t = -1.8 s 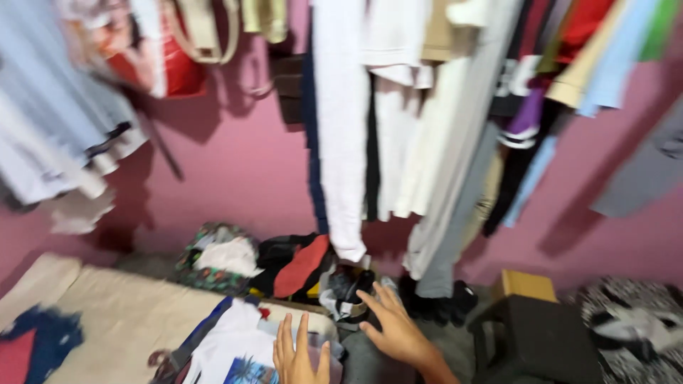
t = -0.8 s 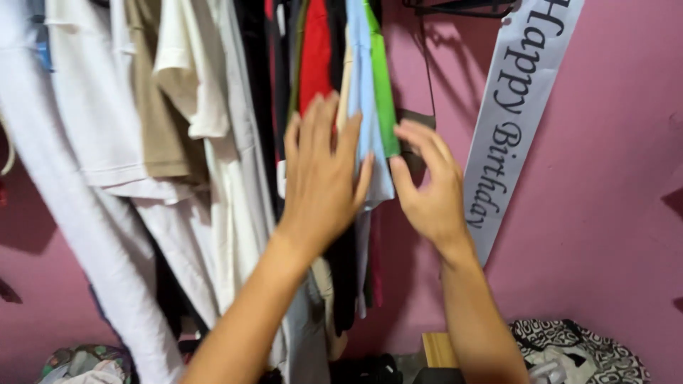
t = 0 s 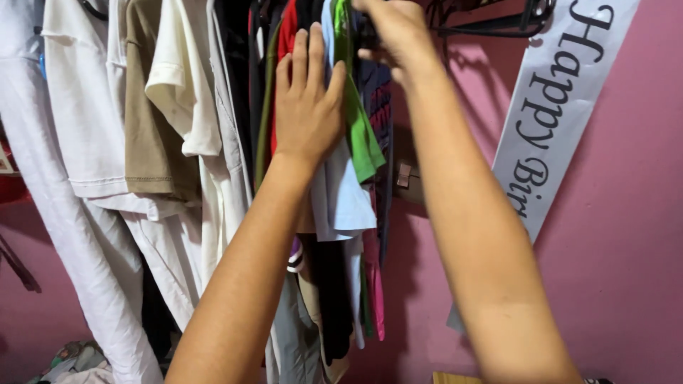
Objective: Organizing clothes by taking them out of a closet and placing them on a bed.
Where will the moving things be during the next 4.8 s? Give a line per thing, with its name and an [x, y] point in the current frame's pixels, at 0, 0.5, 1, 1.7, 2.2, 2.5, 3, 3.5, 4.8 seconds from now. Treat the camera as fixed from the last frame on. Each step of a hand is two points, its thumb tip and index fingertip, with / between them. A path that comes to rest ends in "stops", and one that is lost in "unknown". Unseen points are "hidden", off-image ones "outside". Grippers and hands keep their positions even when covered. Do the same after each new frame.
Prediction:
blue and pink wolf jersey on hanger: [377, 181] [384, 177] [399, 265] outside outside outside outside outside outside
left hand: [340, 84]/[338, 61] [323, 85]/[323, 62] [357, 213]/[354, 186] outside outside outside outside outside outside
right hand: outside/[358, 11] outside [450, 252]/[426, 211] outside outside outside outside outside outside

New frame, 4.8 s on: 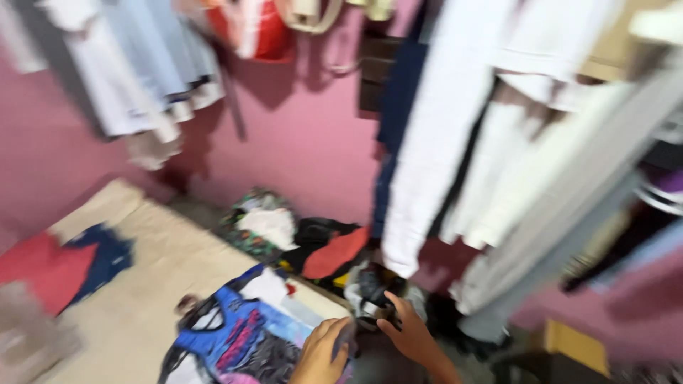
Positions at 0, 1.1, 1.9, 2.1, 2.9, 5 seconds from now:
left hand: [345, 345]/[346, 317] outside outside outside outside outside
right hand: [380, 320]/[388, 290] outside outside outside outside outside

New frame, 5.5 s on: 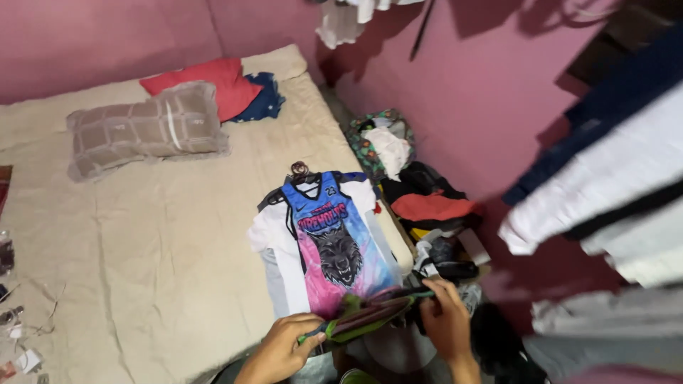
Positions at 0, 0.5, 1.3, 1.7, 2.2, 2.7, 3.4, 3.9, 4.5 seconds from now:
green and black graphic shirt on hanger: [368, 316] [329, 241] [312, 225] [348, 241] stops
left hand: [324, 338]/[319, 335] [292, 210]/[291, 209] [304, 233]/[299, 212] [345, 228]/[344, 205] [445, 257]/[458, 227] outside unknown
right hand: [428, 299]/[428, 280] [365, 180]/[363, 174] [345, 261]/[347, 250] [382, 258]/[388, 248] [497, 315]/[518, 300] outside unknown

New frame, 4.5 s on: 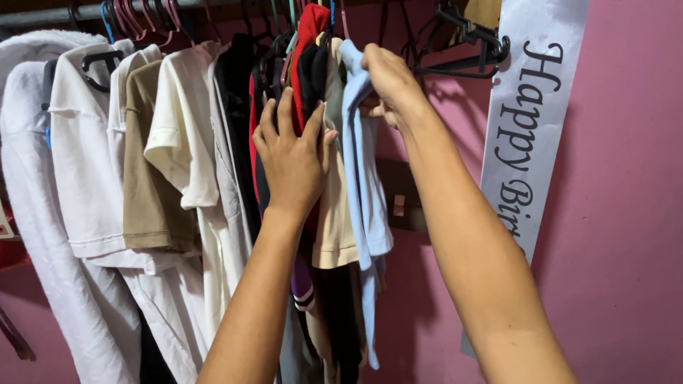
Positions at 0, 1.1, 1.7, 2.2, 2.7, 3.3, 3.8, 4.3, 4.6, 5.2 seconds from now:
light blue t-shirt on hanger: [366, 197] [364, 202] [395, 324] outside outside outside outside outside stops
left hand: [334, 131]/[319, 104] [331, 137]/[317, 117] [353, 378]/[329, 339] outside outside outside outside outside outside outside
right hand: [364, 59]/[357, 65] [354, 147]/[349, 145] outside/[341, 368] unknown

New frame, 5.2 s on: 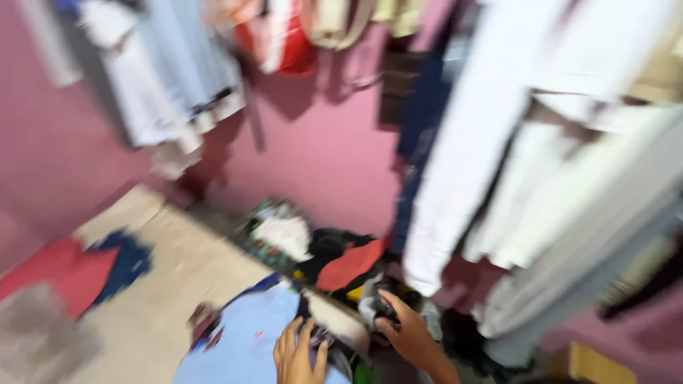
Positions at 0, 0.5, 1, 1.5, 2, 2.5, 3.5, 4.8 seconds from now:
left hand: [323, 343]/[311, 318] [453, 354]/[446, 318] outside outside outside outside outside outside
right hand: [379, 321]/[384, 292] [637, 333]/[647, 313] outside outside outside outside outside outside

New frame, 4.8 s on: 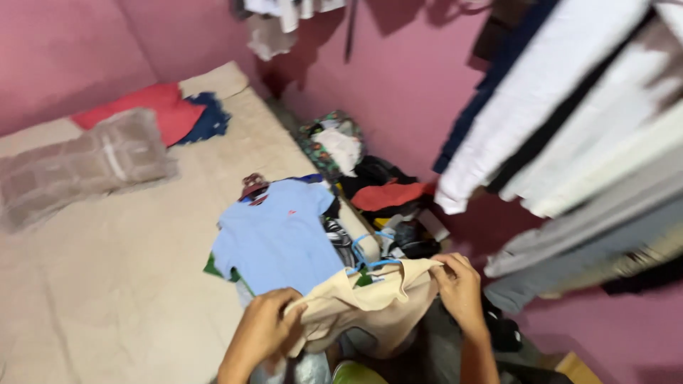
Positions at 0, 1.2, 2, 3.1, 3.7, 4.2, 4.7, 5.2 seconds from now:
beige shirt on blue hanger: [368, 307] [275, 229] [275, 229] hidden hidden hidden hidden hidden
left hand: [302, 304]/[299, 301] [257, 213]/[248, 203] [319, 194]/[316, 175] outside unknown
right hand: [435, 263]/[436, 256] [296, 194]/[295, 176] [357, 201]/[368, 178] outside unknown

